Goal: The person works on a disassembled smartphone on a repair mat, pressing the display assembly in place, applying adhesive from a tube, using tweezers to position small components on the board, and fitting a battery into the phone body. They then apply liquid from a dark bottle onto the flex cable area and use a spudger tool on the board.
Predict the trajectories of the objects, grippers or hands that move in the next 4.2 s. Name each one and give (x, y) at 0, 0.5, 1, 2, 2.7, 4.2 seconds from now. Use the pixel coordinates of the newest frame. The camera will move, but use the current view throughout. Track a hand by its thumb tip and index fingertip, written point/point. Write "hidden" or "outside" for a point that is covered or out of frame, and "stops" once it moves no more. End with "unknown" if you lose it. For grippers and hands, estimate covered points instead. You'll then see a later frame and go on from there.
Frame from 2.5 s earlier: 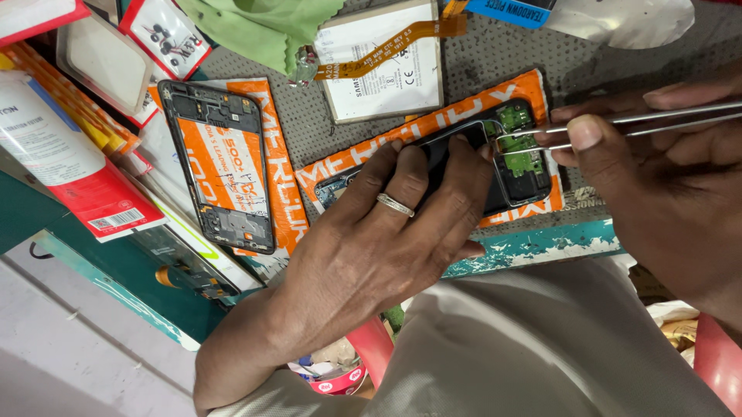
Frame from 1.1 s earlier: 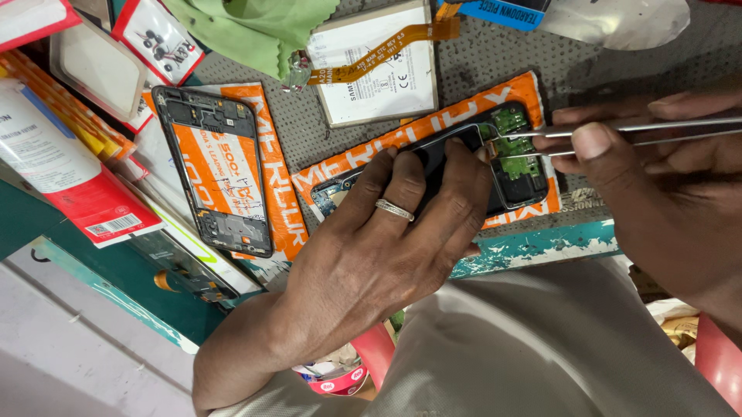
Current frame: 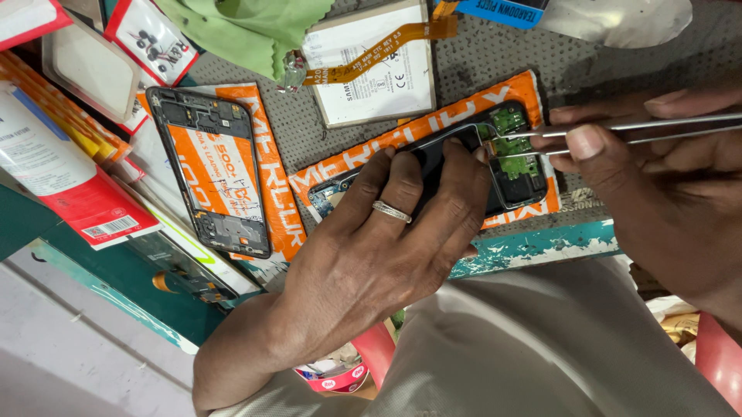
left hand: (454, 226)/(467, 148) (452, 225)/(468, 149) (439, 223)/(472, 150) stops
right hand: (590, 129)/(578, 129) (588, 132)/(571, 132) (589, 127)/(591, 113) (586, 118)/(599, 94) (590, 123)/(617, 86) (590, 122)/(596, 99)

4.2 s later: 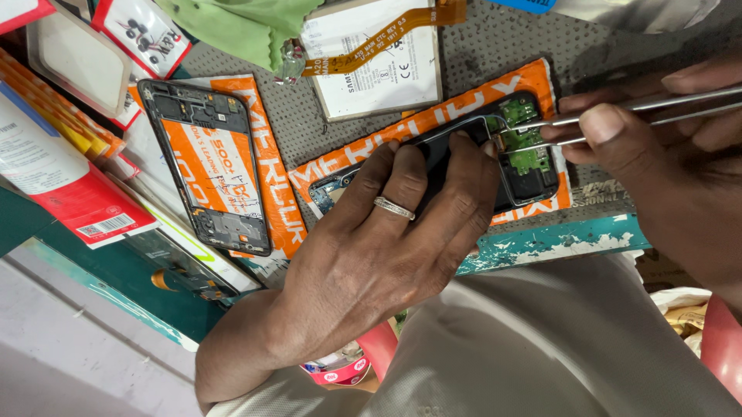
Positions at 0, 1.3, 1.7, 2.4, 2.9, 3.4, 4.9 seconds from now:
left hand: (443, 217)/(478, 141) (441, 217)/(476, 142) (450, 218)/(477, 141) (442, 222)/(474, 139) (449, 217)/(476, 135) (458, 243)/(477, 144) (430, 223)/(480, 153)
right hand: (601, 111)/(608, 87) (599, 110)/(602, 97) (594, 110)/(589, 109) (590, 111)/(585, 106) (585, 114)/(586, 110) (583, 111)/(600, 89) (588, 129)/(580, 117)

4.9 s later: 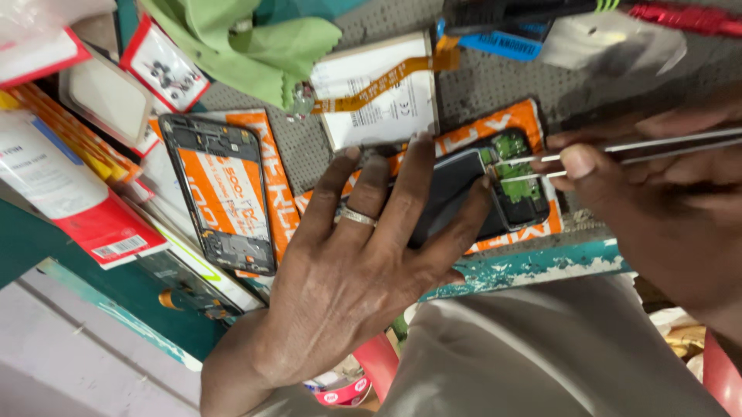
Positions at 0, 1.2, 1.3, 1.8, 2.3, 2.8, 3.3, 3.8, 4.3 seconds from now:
long metal tweezers: (638, 152) (650, 188) (650, 188) (655, 192) (656, 199) (656, 197) (660, 198) (662, 202) (662, 205)
left hand: (430, 244)/(477, 179) (442, 249)/(484, 190) (443, 247)/(484, 189) (448, 245)/(482, 190) (459, 248)/(481, 194) (463, 247)/(481, 193) (462, 246)/(481, 196) (460, 247)/(481, 198) (455, 246)/(479, 197)
right hand: (580, 155)/(573, 143) (584, 187)/(571, 175) (583, 187)/(569, 176) (587, 191)/(574, 176) (585, 196)/(575, 182) (584, 197)/(574, 181) (592, 198)/(582, 183) (593, 202)/(581, 189) (592, 204)/(585, 191)

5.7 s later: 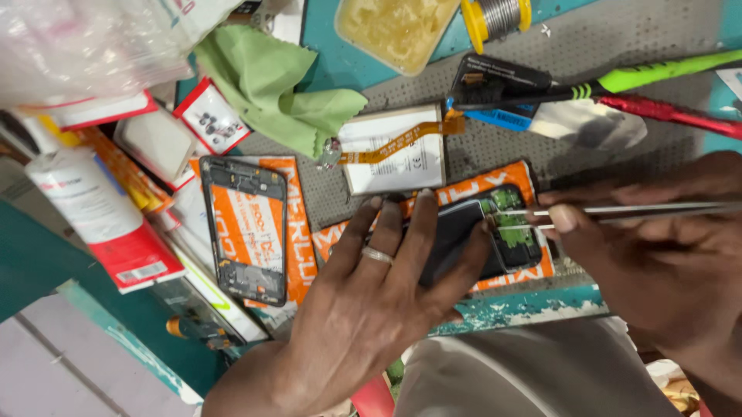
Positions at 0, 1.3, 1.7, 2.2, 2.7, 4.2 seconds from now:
long metal tweezers: (626, 212) (670, 130) (685, 129) (675, 135) (678, 136) hidden
left hand: (438, 284)/(478, 223) (456, 287)/(489, 184) (450, 289)/(484, 189) (448, 292)/(479, 190) (450, 307)/(471, 195) (284, 342)/(258, 333)
right hand: (563, 214)/(566, 203) (572, 143)/(631, 119) (597, 132)/(660, 113) (598, 141)/(659, 123) (599, 136)/(664, 123) outside

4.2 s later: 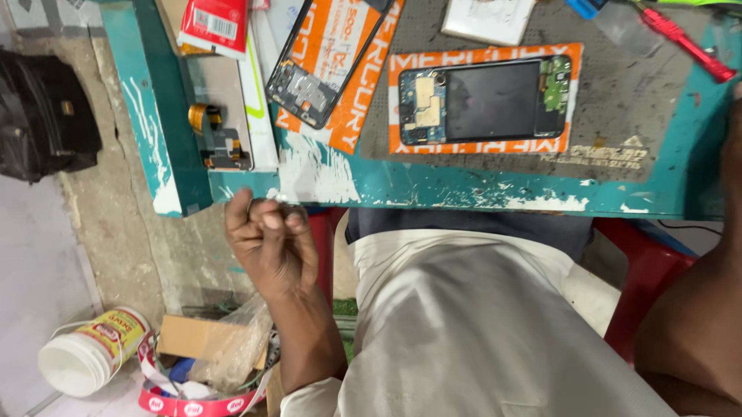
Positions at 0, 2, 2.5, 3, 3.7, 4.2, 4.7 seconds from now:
white phone battery with orange flex cable: (489, 14) hidden outside (509, 108) (495, 109) (493, 110) (488, 116)
left hand: (269, 216)/(245, 199) (332, 188)/(314, 182) (355, 164)/(350, 156) (411, 177)/(387, 155) (437, 169)/(420, 145) (435, 171)/(417, 147) (479, 192)/(487, 163)

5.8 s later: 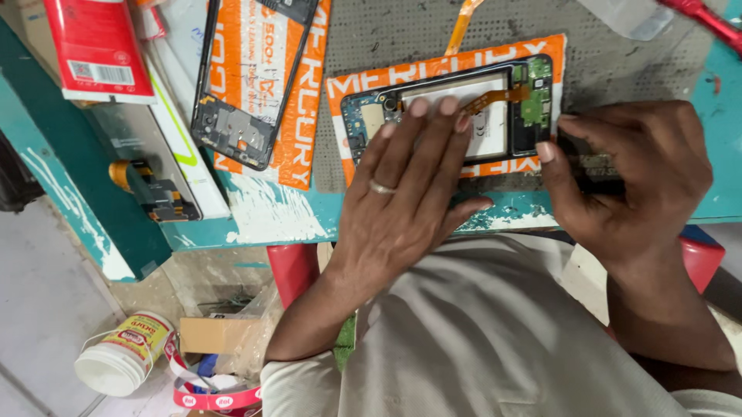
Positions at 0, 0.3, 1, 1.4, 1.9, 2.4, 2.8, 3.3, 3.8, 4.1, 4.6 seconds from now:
white phone battery with orange flex cable: (457, 120) (456, 122) (453, 130) (457, 129) (454, 137) (459, 145) (458, 138) (458, 138) (458, 133) (450, 138) (447, 160)
left hand: (484, 199)/(460, 124) (491, 213)/(466, 126) (495, 221)/(472, 130) (496, 224)/(474, 133) (493, 224)/(471, 139) (492, 228)/(470, 147) (493, 222)/(471, 140) (493, 221)/(471, 139) (490, 221)/(475, 138) (502, 211)/(485, 124) (505, 222)/(484, 132)
right hand: (554, 146)/(570, 131) (540, 141)/(558, 125) (562, 140)/(526, 82) (562, 133)/(535, 86) (559, 149)/(532, 92) (559, 152)/(535, 100) (554, 133)/(534, 86) (553, 110)/(532, 87) (575, 132)/(543, 92) (578, 135)/(555, 100) (547, 159)/(527, 120)

